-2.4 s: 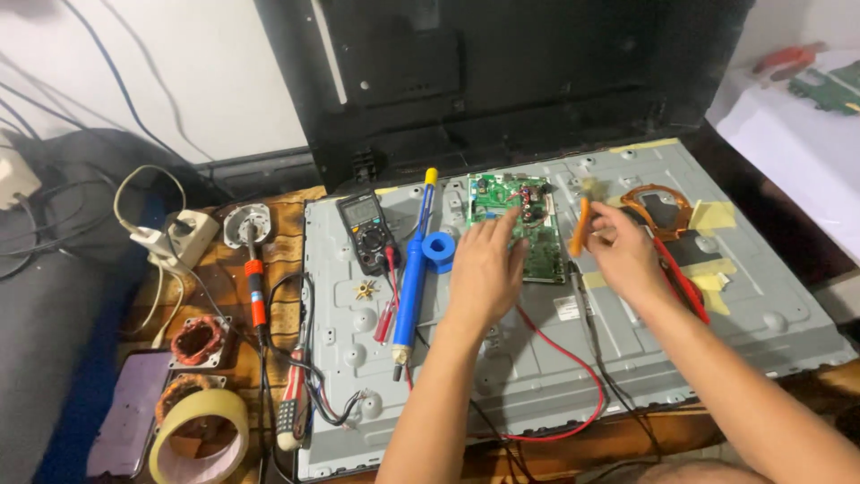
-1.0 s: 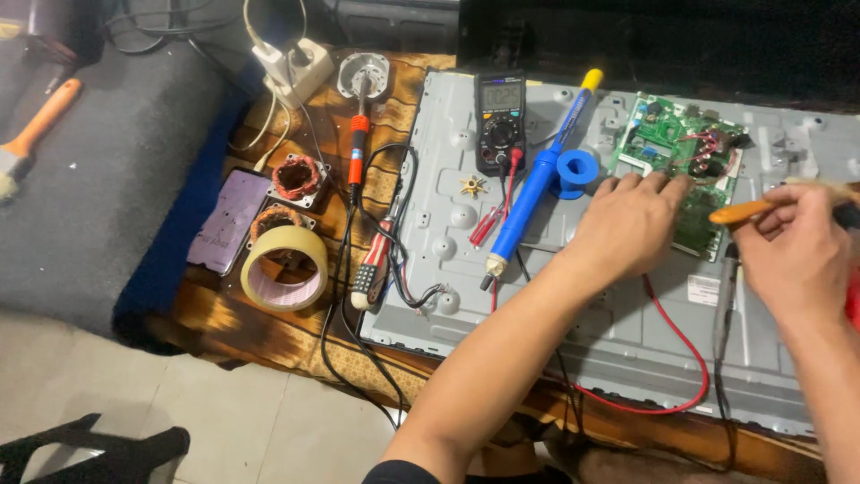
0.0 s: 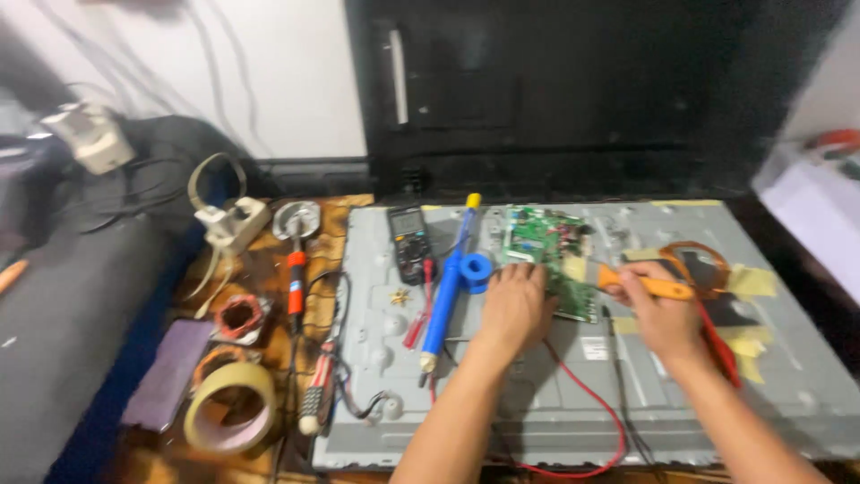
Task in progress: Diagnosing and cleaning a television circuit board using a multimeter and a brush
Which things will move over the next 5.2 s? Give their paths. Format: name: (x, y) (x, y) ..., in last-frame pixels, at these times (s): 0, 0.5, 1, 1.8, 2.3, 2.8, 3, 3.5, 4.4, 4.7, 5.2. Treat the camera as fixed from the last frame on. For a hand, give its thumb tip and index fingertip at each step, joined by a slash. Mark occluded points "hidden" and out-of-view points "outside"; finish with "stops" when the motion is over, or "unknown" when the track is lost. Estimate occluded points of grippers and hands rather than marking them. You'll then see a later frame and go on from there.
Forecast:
orange-handled flat paintbrush: (621, 280) hidden hidden (630, 290) (645, 272) (646, 263) (640, 277) (632, 287) (569, 225) (615, 272) (638, 263)
left hand: (557, 304)/(543, 273) (564, 294)/(564, 290) (552, 292)/(545, 281) (545, 303)/(543, 264) stops

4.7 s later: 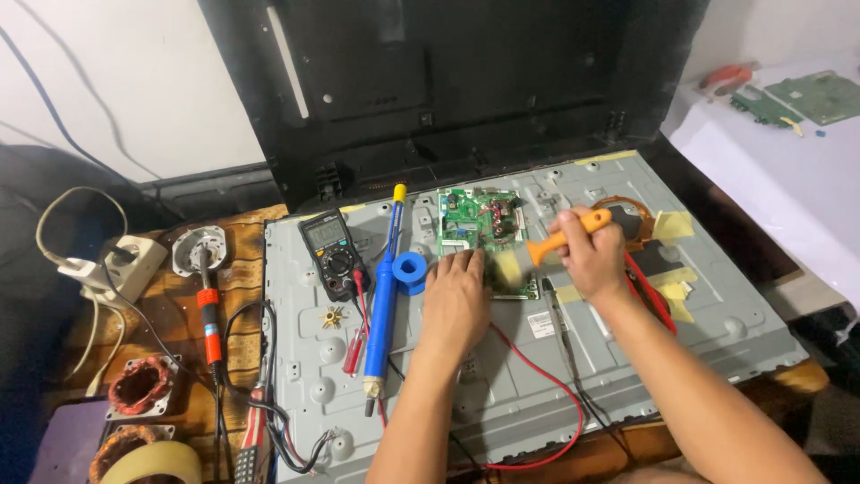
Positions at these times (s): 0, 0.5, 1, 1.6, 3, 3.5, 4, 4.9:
orange-handled flat paintbrush: (546, 246) (566, 233) (571, 222) (556, 228) (559, 222) (562, 214) (566, 210) (558, 226)
left hand: (486, 292)/(479, 251) (487, 293)/(478, 252) (489, 294)/(479, 252) (489, 293)/(479, 251) (470, 275)/(468, 254) (445, 264)/(444, 243) (446, 268)/(444, 252) (445, 269)/(443, 256)
right hand: (565, 211)/(552, 224) (587, 213)/(572, 221) (582, 216)/(567, 223) (575, 220)/(557, 222) (570, 217)/(557, 220) (576, 218)/(563, 212) (579, 219)/(568, 211) (575, 217)/(558, 223)

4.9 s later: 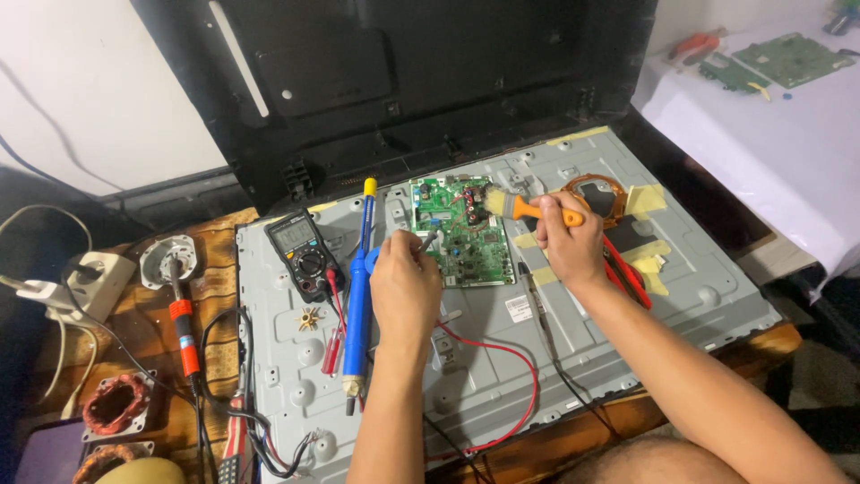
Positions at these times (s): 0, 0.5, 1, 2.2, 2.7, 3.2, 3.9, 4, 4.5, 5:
orange-handled flat paintbrush: (529, 210) (531, 209) (532, 210) (531, 210) (529, 211) (510, 229) (532, 228) (527, 222) (552, 187) (535, 201)
red-lead multimeter probe: (426, 242) (429, 242) (438, 240) (432, 245) (434, 247) (435, 247) (435, 248) (435, 249) (452, 254) (453, 252)
left hand: (420, 261)/(415, 249) (422, 260)/(421, 252) (431, 255)/(432, 250) (422, 259)/(419, 247) (429, 259)/(425, 244) (431, 260)/(425, 244) (431, 262)/(425, 246) (431, 261)/(425, 245) (454, 267)/(450, 247) (456, 264)/(458, 244)
right hand: (545, 200)/(529, 207) (545, 200)/(529, 206) (545, 199)/(530, 207) (546, 200)/(530, 207) (533, 206)/(524, 208) (517, 224)/(508, 227) (548, 206)/(527, 220) (540, 205)/(521, 216) (550, 197)/(548, 184) (506, 218)/(521, 185)

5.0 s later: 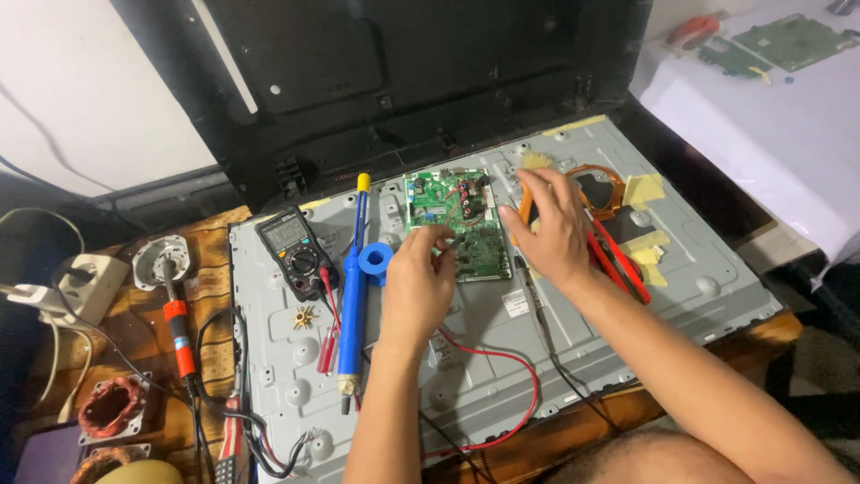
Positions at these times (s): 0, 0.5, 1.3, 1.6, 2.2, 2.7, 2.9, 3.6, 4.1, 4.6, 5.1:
red-lead multimeter probe: (447, 245) (512, 231) stops
left hand: (451, 257)/(452, 237) (457, 245)/(458, 220) (463, 285)/(453, 253) (462, 286)/(449, 257) (461, 287)/(447, 258) (437, 274)/(442, 259) (432, 273)/(435, 265) (434, 254)/(430, 250) (466, 271)/(460, 266) (455, 252)/(448, 252) (459, 290)/(457, 263)
right hand: (501, 210)/(516, 175) (491, 237)/(491, 231) (488, 243)/(488, 241) stops

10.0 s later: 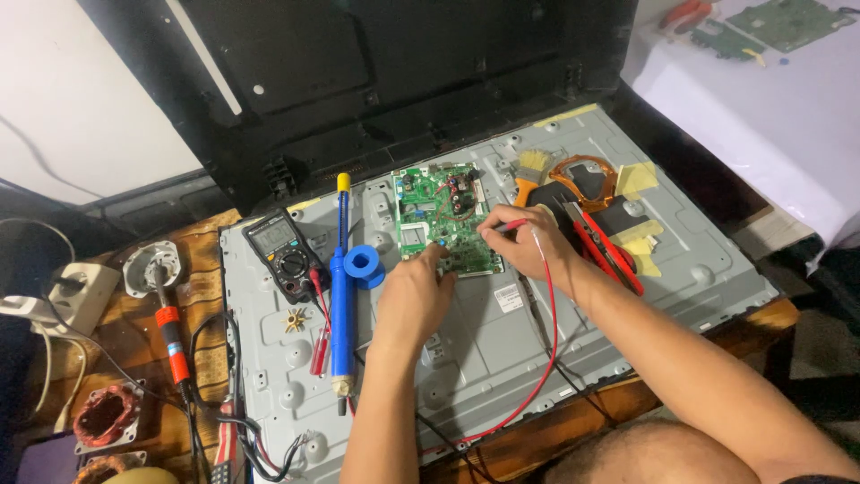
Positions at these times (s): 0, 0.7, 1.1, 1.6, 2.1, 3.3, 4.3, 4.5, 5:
red-lead multimeter probe: (509, 226) (520, 213) (519, 212) (519, 211) (523, 204) (510, 222) (507, 223) (503, 227) (504, 230)
left hand: (449, 277)/(443, 258) (466, 283)/(464, 266) (469, 286)/(468, 266) (471, 284)/(468, 264) (470, 285)/(468, 267) (472, 286)/(469, 267) (459, 283)/(448, 255) stops
right hand: (483, 232)/(482, 231) (499, 221)/(498, 225) (503, 220)/(499, 223) (501, 220)/(501, 223) (500, 220)/(501, 227) (486, 230)/(486, 231) (480, 235)/(480, 234) (477, 239)/(477, 240) (473, 245)/(474, 244)

